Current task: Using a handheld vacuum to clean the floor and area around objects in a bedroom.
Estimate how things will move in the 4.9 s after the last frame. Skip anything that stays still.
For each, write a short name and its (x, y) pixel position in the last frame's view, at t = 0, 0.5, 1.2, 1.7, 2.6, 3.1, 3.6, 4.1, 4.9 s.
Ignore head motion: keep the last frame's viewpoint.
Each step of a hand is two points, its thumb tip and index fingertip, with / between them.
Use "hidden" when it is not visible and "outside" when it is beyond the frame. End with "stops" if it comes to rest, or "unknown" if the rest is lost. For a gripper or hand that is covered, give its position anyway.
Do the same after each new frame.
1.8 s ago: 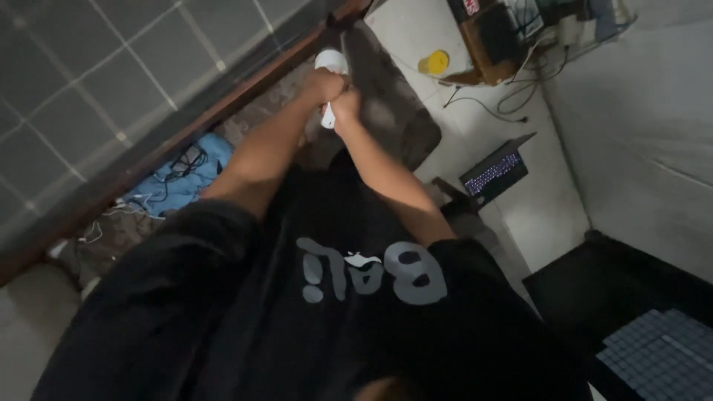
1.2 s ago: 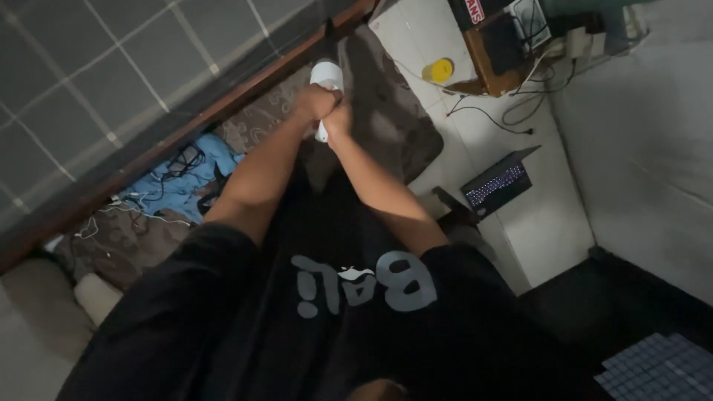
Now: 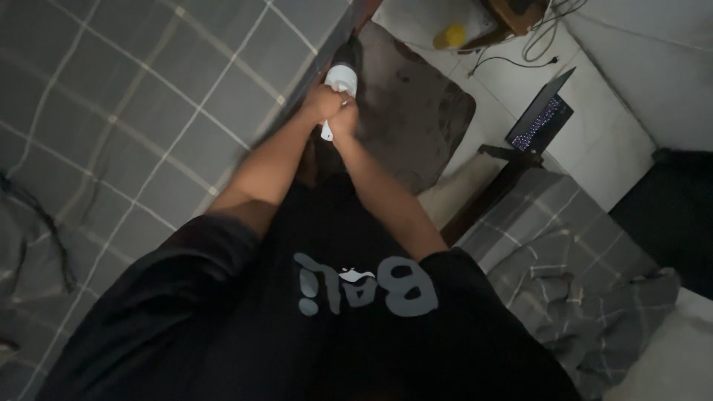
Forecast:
white handheld vacuum: (341, 81) (342, 76) (362, 48) (354, 48) (332, 75) (319, 104) (349, 43) (335, 69) (326, 86)
left hand: (345, 100)/(343, 100) (352, 95)/(337, 102) (367, 70)/(356, 75) (352, 89)/(337, 90) (330, 100)/(327, 99) (317, 129)/(310, 128) (351, 57)/(336, 58) (335, 90)/(323, 88) (328, 106)/(318, 105)
right hand: (330, 94)/(336, 92) (345, 90)/(339, 91) (355, 66)/(355, 68) (348, 71)/(349, 72) (312, 93)/(317, 97) (305, 120)/(304, 122) (334, 49)/(333, 57) (317, 85)/(320, 89) (309, 103)/(317, 105)

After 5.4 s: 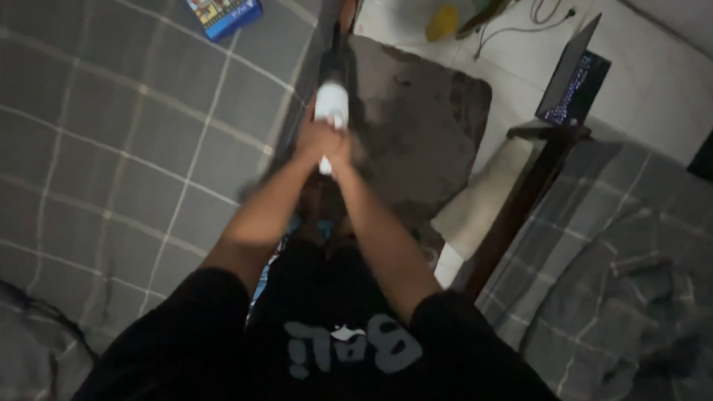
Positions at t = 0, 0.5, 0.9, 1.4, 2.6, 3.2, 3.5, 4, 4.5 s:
white handheld vacuum: (332, 106) (339, 94) (332, 113) (332, 88) (330, 106) (324, 107) (321, 98) (318, 127) (312, 95)
left hand: (341, 134)/(333, 134) (347, 113)/(337, 113) (341, 138)/(332, 136) (346, 125)/(335, 128) (342, 116)/(330, 125) (341, 123)/(325, 126) (336, 114)/(321, 117) (328, 144)/(318, 151) (322, 105)/(312, 112)
right hand: (324, 132)/(330, 130) (341, 115)/(340, 111) (324, 145)/(325, 140) (330, 119)/(328, 120) (331, 121)/(331, 123) (329, 129)/(327, 124) (324, 124)/(324, 116) (316, 152)/(317, 146) (313, 117)/(309, 112)

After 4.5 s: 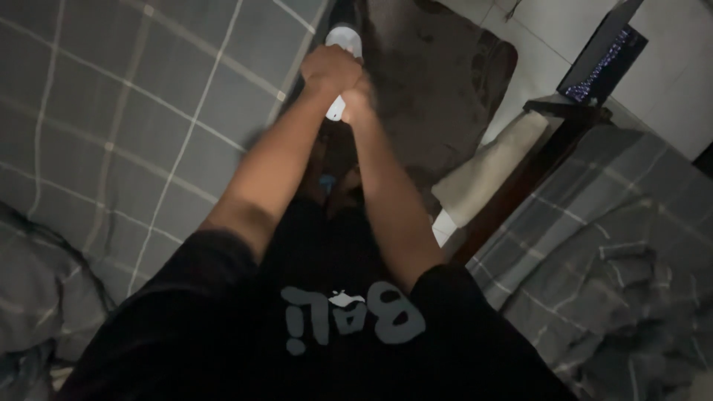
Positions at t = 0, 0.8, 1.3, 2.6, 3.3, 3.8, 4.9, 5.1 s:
white handheld vacuum: (343, 42) (356, 34) (359, 35) (345, 54) (344, 63) (369, 72) (556, 65) (564, 49)
left hand: (356, 57)/(343, 62) (371, 49)/(355, 53) (373, 54)/(352, 59) (343, 72)/(328, 87) (340, 83)/(328, 96) (371, 98)/(355, 101) (561, 91)/(546, 100) (553, 78)/(549, 81)
right hand: (339, 66)/(335, 61) (347, 62)/(345, 62) (362, 57)/(351, 55) (333, 72)/(325, 80) (323, 84)/(318, 91) (361, 96)/(357, 99) (529, 83)/(512, 91) (545, 66)/(534, 70)

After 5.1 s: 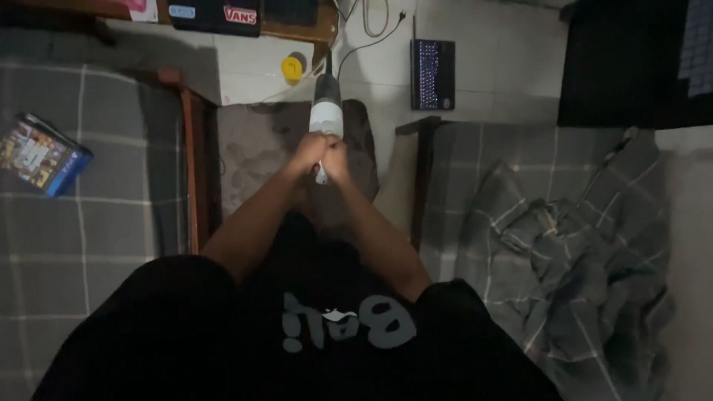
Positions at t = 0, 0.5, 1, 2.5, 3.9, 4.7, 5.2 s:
white handheld vacuum: (326, 120) (359, 98) (403, 105) (425, 158) (360, 68) stops
left hand: (332, 141)/(336, 142) (367, 118)/(367, 122) (413, 125)/(410, 137) (430, 176)/(427, 174) (373, 84)/(370, 86) (380, 79)/(376, 84) (378, 81)/(374, 84)
right hand: (320, 138)/(318, 142) (351, 117)/(349, 125) (392, 124)/(388, 129) (426, 172)/(422, 181) (363, 84)/(362, 92) (366, 87)/(366, 90) (369, 85)/(366, 88)

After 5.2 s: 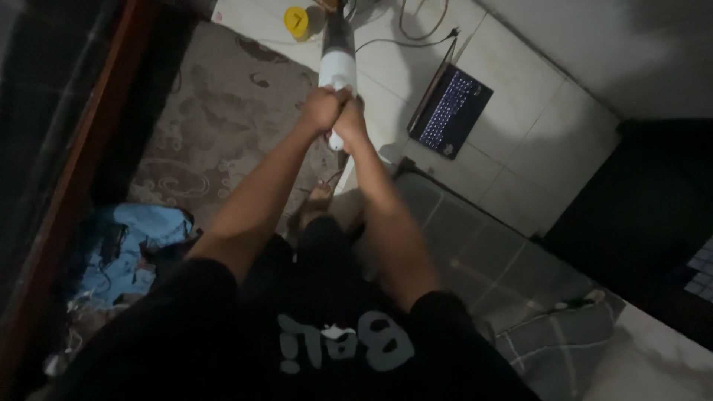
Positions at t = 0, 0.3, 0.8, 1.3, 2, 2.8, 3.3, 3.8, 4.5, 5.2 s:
white handheld vacuum: (338, 72) (341, 58) (357, 79) (368, 53) (365, 56) (365, 14) (365, 15) (367, 14) (374, 9) (374, 5)
left hand: (347, 94)/(347, 95) (351, 79)/(345, 88) (368, 93)/(362, 113) (379, 70)/(372, 86) (369, 68)/(365, 82) (367, 39)/(358, 54) (374, 26)/(365, 37) (376, 22)/(368, 40) (381, 15)/(375, 36) (379, 10)/(373, 29)
right hand: (329, 93)/(328, 95) (333, 83)/(329, 90) (345, 95)/(341, 106) (359, 66)/(352, 80) (353, 70)/(351, 73) (356, 38)/(352, 45) (355, 21)/(350, 37) (359, 18)/(352, 35) (364, 15)/(358, 28) (364, 14)/(358, 24)

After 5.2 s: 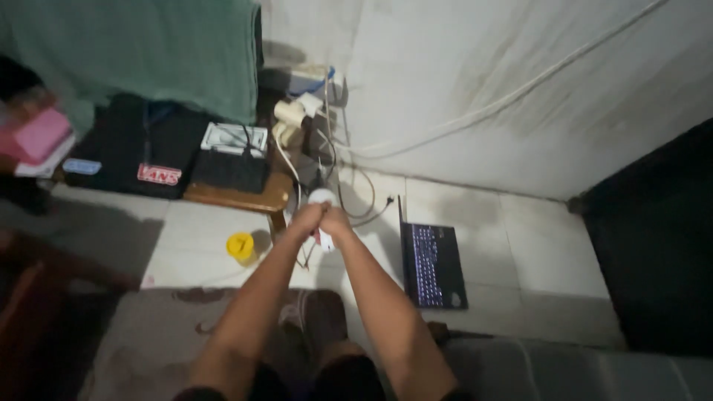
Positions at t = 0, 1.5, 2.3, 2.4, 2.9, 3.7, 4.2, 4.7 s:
white handheld vacuum: (322, 199) (325, 210) (357, 140) (358, 110) (289, 54) outside outside outside
left hand: (329, 201)/(329, 220) (339, 220)/(333, 243) (367, 158)/(366, 188) (368, 138)/(382, 157) (289, 102)/(324, 142) outside outside outside
right hand: (316, 210)/(313, 220) (323, 218)/(318, 234) (339, 161)/(331, 181) (339, 133)/(330, 156) (249, 42)/(242, 88) outside outside outside

